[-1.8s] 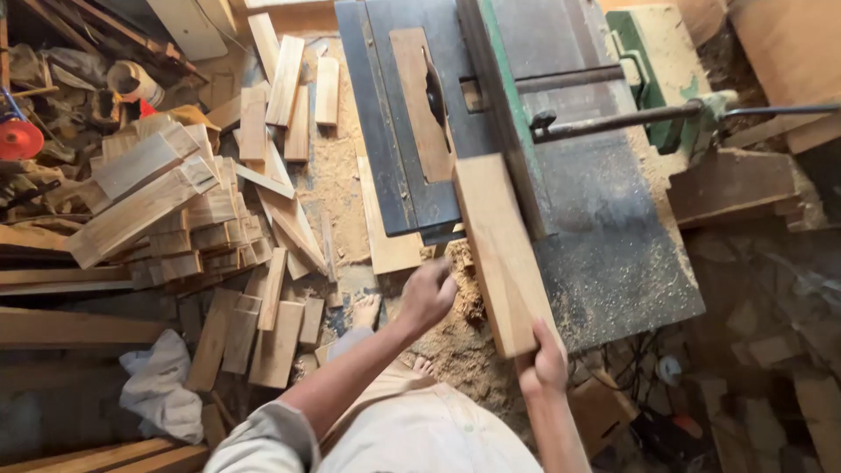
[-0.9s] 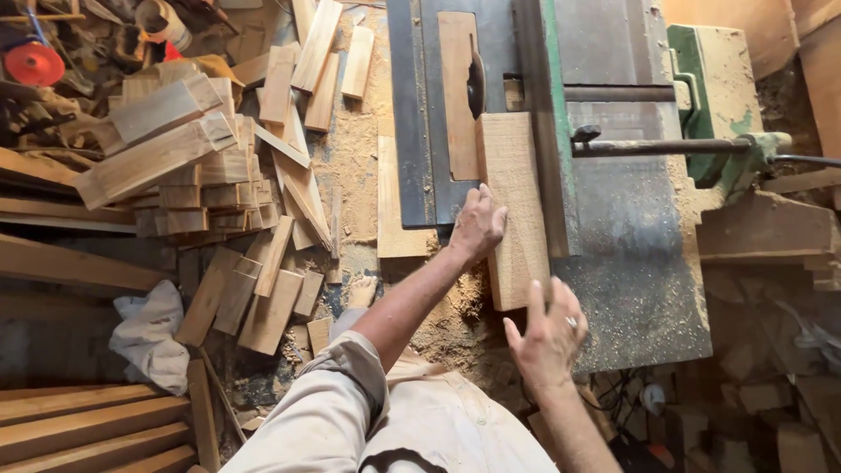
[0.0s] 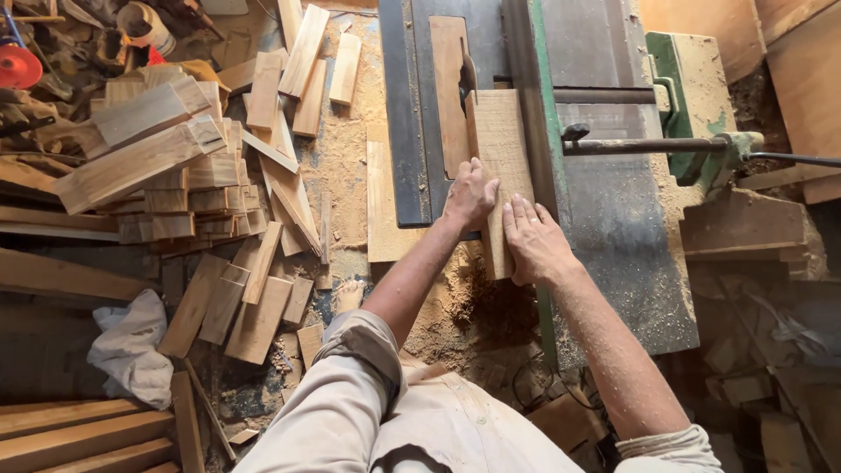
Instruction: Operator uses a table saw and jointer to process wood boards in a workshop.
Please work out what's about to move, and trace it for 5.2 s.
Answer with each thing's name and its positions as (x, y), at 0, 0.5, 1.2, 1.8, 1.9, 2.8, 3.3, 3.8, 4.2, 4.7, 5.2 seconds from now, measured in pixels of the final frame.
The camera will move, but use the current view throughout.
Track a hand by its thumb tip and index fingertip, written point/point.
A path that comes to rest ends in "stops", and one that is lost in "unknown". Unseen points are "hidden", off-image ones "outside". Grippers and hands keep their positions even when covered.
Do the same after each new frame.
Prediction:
short thick wooden block: (501, 181) (499, 162) (488, 122) (482, 83) (480, 73) (461, 19) outside outside outside (280, 310) (334, 317)
thin wooden offcut strip: hidden hidden hidden hidden hidden (445, 31) (441, 29) (441, 29) (351, 43) (291, 208) (291, 208)
left hand: (495, 180)/(476, 163) (499, 257)/(481, 220) (483, 307)/(482, 295) (432, 269)/(438, 266) (421, 243)/(428, 241) (394, 159)/(379, 153) (394, 163)/(376, 156) (393, 163)/(375, 155) (391, 166)/(381, 164) (272, 301)/(300, 295) (335, 319)/(337, 330)
right hand: (522, 276)/(510, 202) (518, 256)/(507, 179) (509, 218)/(497, 140) (502, 179)/(491, 101) (501, 169)/(489, 91) (487, 109)/(472, 34) (472, 48)/outside outside (384, 2)/outside (323, 319)/(288, 296) (341, 233)/(328, 218)

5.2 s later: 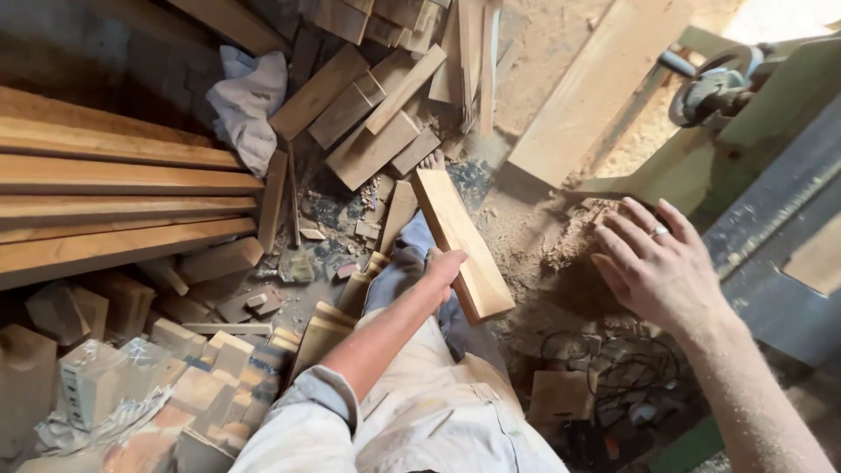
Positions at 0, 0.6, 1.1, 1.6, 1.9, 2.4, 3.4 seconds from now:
short thick wooden block: (463, 244) (462, 183) hidden hidden hidden hidden hidden
left hand: (466, 253)/(456, 254) (461, 182)/(459, 172) outside (467, 211)/(460, 219) (445, 215)/(441, 213) (436, 219)/(433, 215) (453, 216)/(455, 184)
right hand: (597, 260)/(597, 224) (589, 224)/(594, 199) (593, 237)/(597, 209) (606, 242)/(607, 215) (612, 236)/(612, 215) (602, 242)/(607, 210) (599, 225)/(611, 239)

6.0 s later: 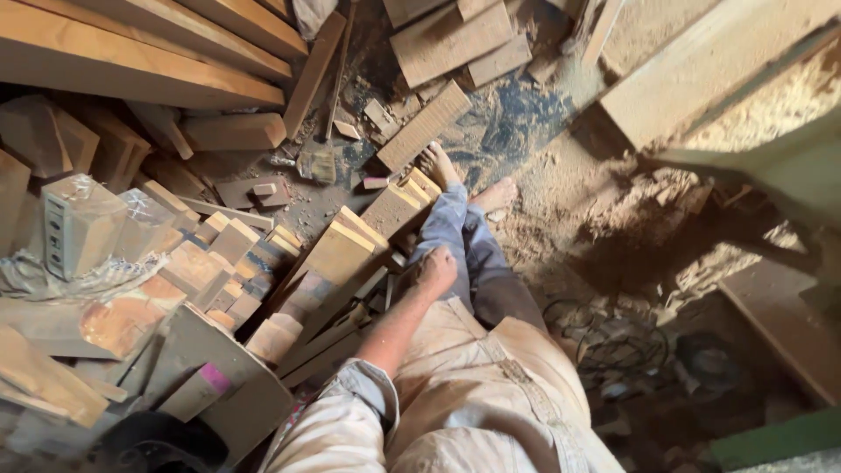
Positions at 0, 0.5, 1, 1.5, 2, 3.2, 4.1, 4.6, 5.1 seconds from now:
left hand: (451, 257)/(449, 258) (425, 265)/(422, 263) (462, 204)/(459, 200) (519, 242)/(518, 229) (575, 254)/(577, 245) (445, 132)/(446, 124) (599, 14)/(589, 9) outside (659, 18)/(626, 2)

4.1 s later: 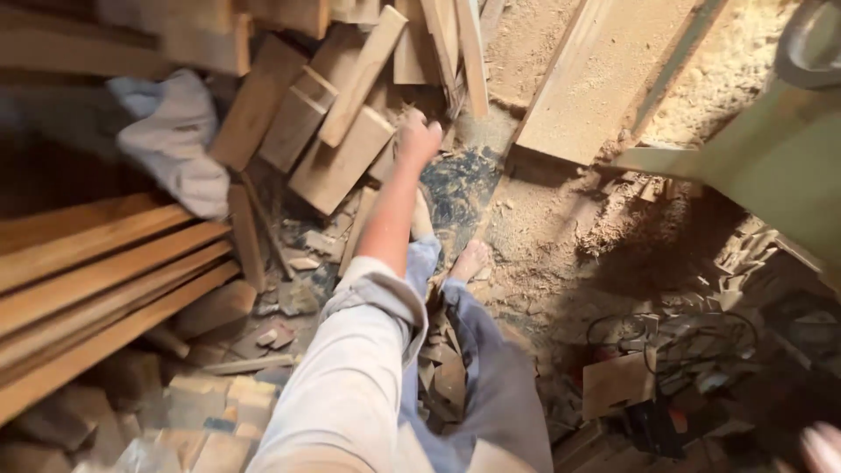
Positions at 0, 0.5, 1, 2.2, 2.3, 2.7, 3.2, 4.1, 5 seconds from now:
long pale-edged wooden plank: (415, 46) (438, 25) (487, 24) outside outside outside outside outside outside
left hand: (434, 123)/(422, 119) (441, 90)/(388, 77) (483, 145)/(442, 133) outside outside outside outside outside outside

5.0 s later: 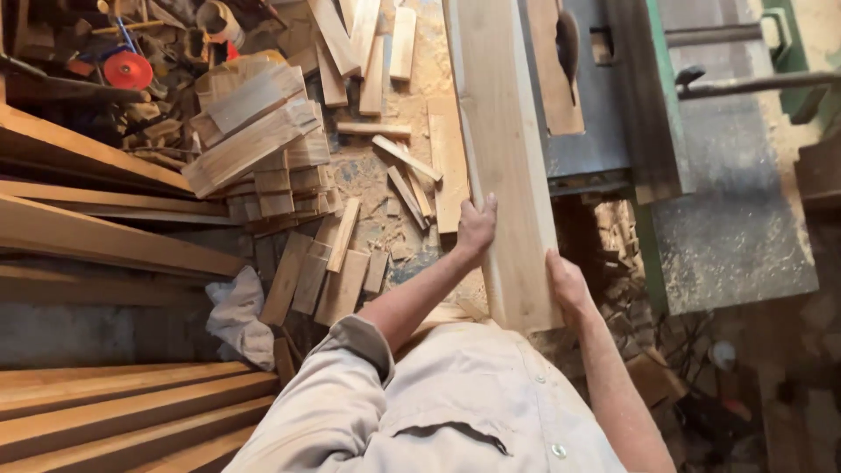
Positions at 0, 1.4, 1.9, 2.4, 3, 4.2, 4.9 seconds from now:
long pale-edged wooden plank: (503, 151) (486, 66) stops
green metal fence with guide rod: (661, 79) (661, 79) outside outside outside outside outside
left hand: (492, 197)/(476, 201) (749, 118)/(742, 101) (755, 120)/(726, 113) (756, 103)/(728, 99) (749, 103)/(739, 100) outside outside
right hand: (553, 251)/(533, 262) outside outside outside outside unknown

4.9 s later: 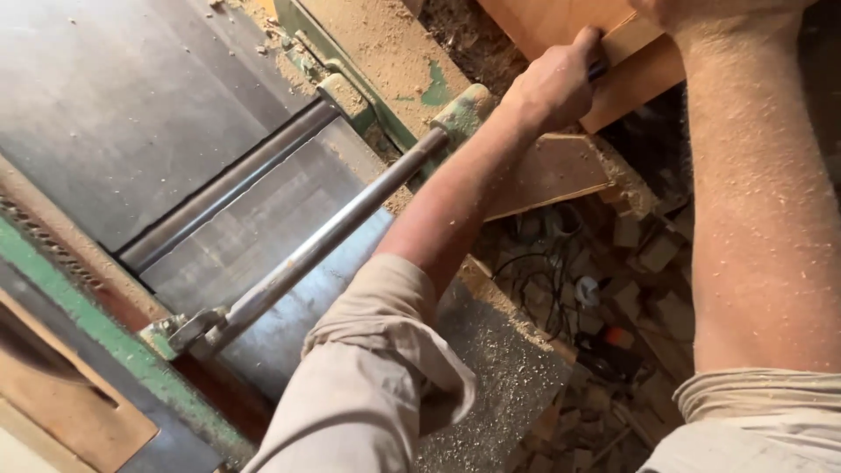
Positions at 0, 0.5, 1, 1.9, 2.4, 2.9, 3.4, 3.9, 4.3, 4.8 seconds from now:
long pale-edged wooden plank: (26, 444) (26, 444) (26, 444) (26, 444) (26, 444) (26, 444) (26, 444) (26, 444) outside outside
green metal fence with guide rod: (99, 322) (99, 322) (99, 322) (99, 322) (99, 322) (71, 452) (63, 430) (84, 407) (109, 432) (109, 432)
dark metal locking lever: (578, 76) (553, 98) (521, 79) (504, 118) (507, 130) (508, 137) (514, 166) (502, 202) (423, 353) hidden
left hand: (580, 84)/(586, 38) (537, 122)/(536, 117) (518, 118)/(521, 79) (511, 122)/(519, 93) (371, 456)/(372, 437) outside outside outside outside outside

